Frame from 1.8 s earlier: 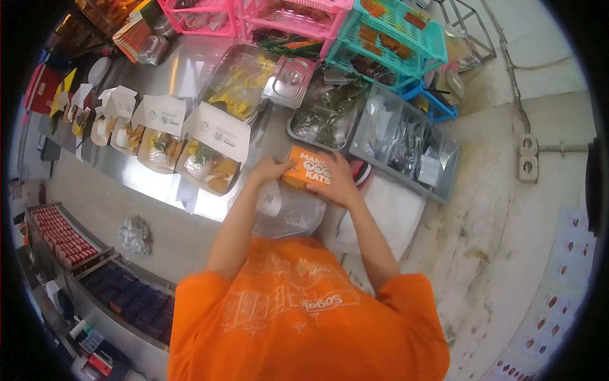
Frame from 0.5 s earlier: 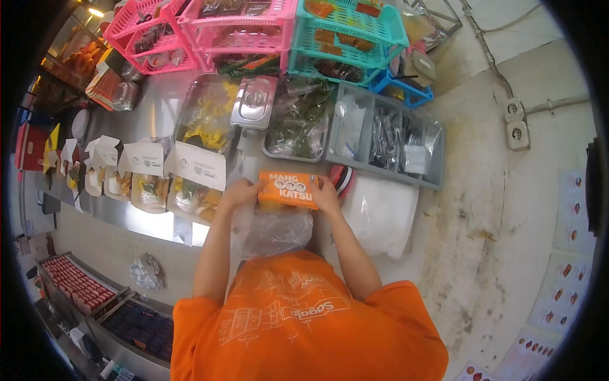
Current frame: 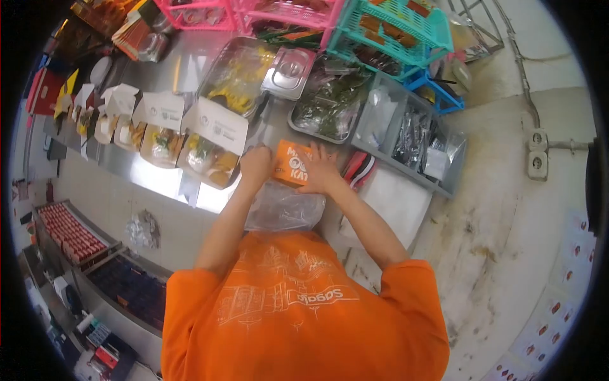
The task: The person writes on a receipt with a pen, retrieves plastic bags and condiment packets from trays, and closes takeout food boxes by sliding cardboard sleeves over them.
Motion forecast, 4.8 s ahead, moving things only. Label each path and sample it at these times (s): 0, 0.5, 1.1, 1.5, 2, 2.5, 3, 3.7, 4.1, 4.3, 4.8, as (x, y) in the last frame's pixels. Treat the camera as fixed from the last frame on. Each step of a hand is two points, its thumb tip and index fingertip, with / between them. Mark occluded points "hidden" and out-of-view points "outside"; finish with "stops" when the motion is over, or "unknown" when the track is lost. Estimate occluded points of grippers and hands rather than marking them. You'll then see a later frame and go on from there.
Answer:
orange Mang Katsu takeout box: (299, 165) (299, 165) (263, 208) (271, 213) (278, 188) (278, 188) (280, 179) (282, 187) (285, 186) (292, 185) (301, 182)
clear plastic bag: (285, 208) (285, 208) (294, 194) (266, 187) (274, 193) (271, 191) (278, 185) (286, 186) (284, 188) (285, 186) (308, 179)
white receipt with QR code: hidden hidden (244, 242) (235, 240) (245, 235) (236, 244) (257, 230) (286, 210) (278, 211) (270, 192) (303, 185)
left hand: (280, 164)/(267, 155) (278, 179)/(278, 158) (247, 204)/(235, 198) (227, 196)/(232, 211) (253, 206)/(253, 211) (243, 208)/(238, 210) (294, 194)/(293, 165) (281, 190)/(288, 168) (263, 192)/(245, 186) (256, 177)/(249, 176) (263, 199)/(260, 190)
right hand: (300, 192)/(297, 147) (301, 187)/(288, 151) (267, 233)/(261, 181) (288, 223)/(259, 211) (284, 208)/(266, 177) (286, 198)/(277, 177) (316, 192)/(323, 200) (288, 189)/(291, 173) (282, 188)/(285, 168) (270, 208)/(268, 187) (314, 165)/(325, 158)

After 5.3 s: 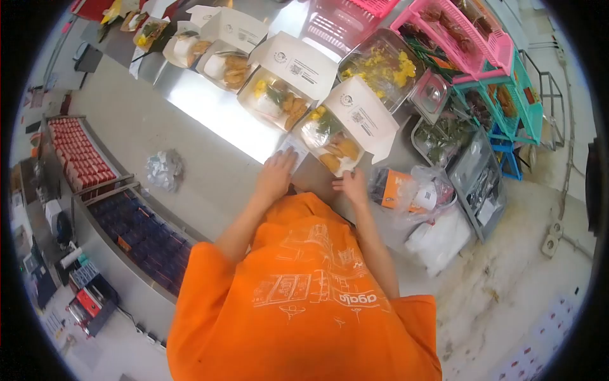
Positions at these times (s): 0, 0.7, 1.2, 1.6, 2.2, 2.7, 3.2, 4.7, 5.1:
orange Mang Katsu takeout box: (341, 133) (358, 155) (340, 173) (343, 169) (337, 180) (331, 180) (332, 179) (356, 167) (351, 165)
long white printed receipt: (290, 152) (306, 137) (316, 138) (318, 132) stops
left hand: (287, 174)/(294, 155) (289, 160)/(305, 141) (288, 167)/(297, 131) (330, 137)/(336, 125) (301, 165)/(310, 156) (324, 182)/(345, 162) (309, 180)/(336, 174) (357, 188)/(378, 156) (323, 173)/(335, 149)
right hand: (344, 168)/(342, 167) (356, 199)/(350, 193) (342, 208)/(342, 207) (379, 188)/(384, 185) (368, 208)/(363, 196) (329, 193)/(347, 168) (341, 200)/(340, 177) (382, 233)/(384, 235) (349, 188)/(368, 158)

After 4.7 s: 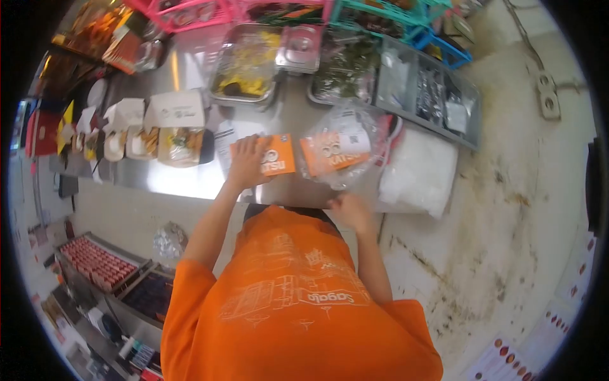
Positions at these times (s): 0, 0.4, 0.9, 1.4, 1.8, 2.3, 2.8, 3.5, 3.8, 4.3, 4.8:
orange Mang Katsu takeout box: (181, 133) (181, 133) (182, 145) (178, 174) (177, 169) (175, 170) (177, 172) (178, 170) (181, 168) (181, 169) (172, 165)
left hand: (273, 175)/(268, 136) (234, 179)/(228, 155) (162, 171)/(155, 161) (151, 184)/(153, 174) (154, 182)/(159, 173) (167, 176)/(167, 155) (170, 197)/(169, 159) (163, 192)/(161, 162) (163, 189)/(163, 164) (164, 185)/(165, 155) (146, 139)/(158, 144)
right hand: (329, 203)/(337, 203) (265, 178)/(261, 144) (199, 162)/(209, 148) (203, 171)/(206, 166) (196, 165)/(198, 166) (178, 179)/(168, 155) (183, 194)/(177, 166) (178, 187)/(166, 167) (178, 183)/(169, 166) (174, 181)/(165, 160) (153, 145)/(154, 142)

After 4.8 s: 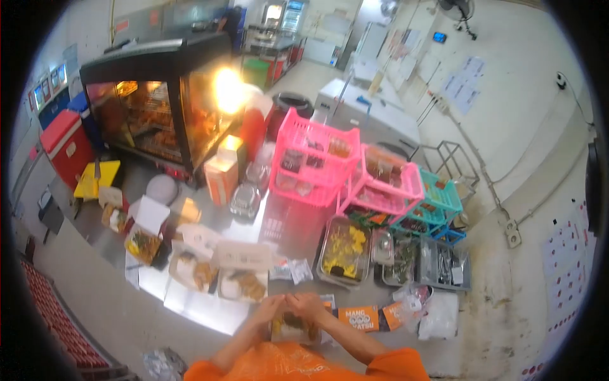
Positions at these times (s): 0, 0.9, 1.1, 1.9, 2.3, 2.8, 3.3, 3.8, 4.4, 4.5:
orange Mang Katsu takeout box: (294, 322) (297, 330) (296, 329) (293, 331) (291, 330) (354, 324) stops
orange Mang Katsu takeout box: (243, 276) (243, 276) (243, 276) (243, 276) (243, 276) (243, 276) (244, 278) (262, 315) stops
left hand: (283, 296)/(286, 302) (274, 323)/(278, 317) (273, 330)/(273, 320) (287, 341)/(284, 312) (280, 338)/(292, 317) (345, 341)/(354, 318) (229, 296)/(217, 290) (226, 305)/(228, 300) (242, 320)/(241, 310) (244, 321)/(236, 296)
right hand: (288, 303)/(290, 300) (330, 322)/(327, 316) (315, 331)/(318, 324) (295, 343)/(300, 320) (299, 343)/(295, 320) (360, 343)/(358, 316) (261, 299)/(268, 288) (294, 316)/(296, 311) (286, 322)/(288, 319) (282, 322)/(291, 312)

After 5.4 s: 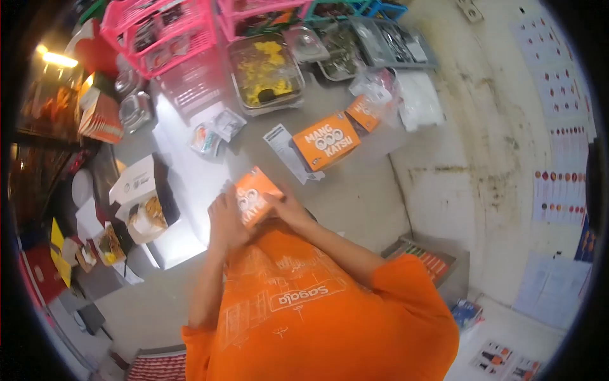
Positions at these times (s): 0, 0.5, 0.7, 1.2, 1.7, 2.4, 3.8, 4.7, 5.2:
orange Mang Katsu takeout box: (325, 141) (329, 139) (327, 134) (319, 130) stops
orange Mang Katsu takeout box: (253, 197) (351, 172) (342, 165) stops
orange Mang Katsu takeout box: (145, 209) (145, 209) (145, 209) (145, 207) (182, 206) (195, 215) (203, 214) (202, 212) (188, 210)
left hand: (254, 225)/(231, 187) (321, 135)/(304, 119) (323, 122)/(310, 122) (137, 220)/(125, 224) (149, 226)/(132, 216) (161, 240)/(157, 239) (166, 246)/(162, 232) (167, 238)/(174, 231) (156, 241)/(142, 222)
right hand: (264, 197)/(274, 187) (371, 165)/(366, 166) (362, 155)/(359, 163) (271, 190)/(272, 188) (174, 204)/(183, 193) (155, 214)/(156, 219) (200, 213)/(197, 204) (192, 199)/(192, 181) (189, 217)/(183, 187)

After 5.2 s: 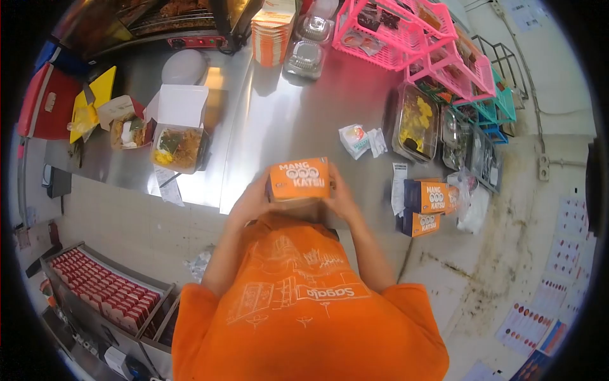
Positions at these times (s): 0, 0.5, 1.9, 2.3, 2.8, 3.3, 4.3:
left hand: (279, 193)/(273, 163) (262, 193)/(263, 182) (263, 172)/(243, 154) (263, 177)/(264, 172) (270, 189)/(273, 179) (287, 208)/(298, 164) (297, 176)/(300, 165)
right hand: (318, 192)/(331, 166) (324, 181)/(326, 175) (317, 193)/(327, 185) (335, 194)/(334, 186) (346, 184)/(334, 181) (308, 196)/(307, 168) (324, 185)/(325, 170)

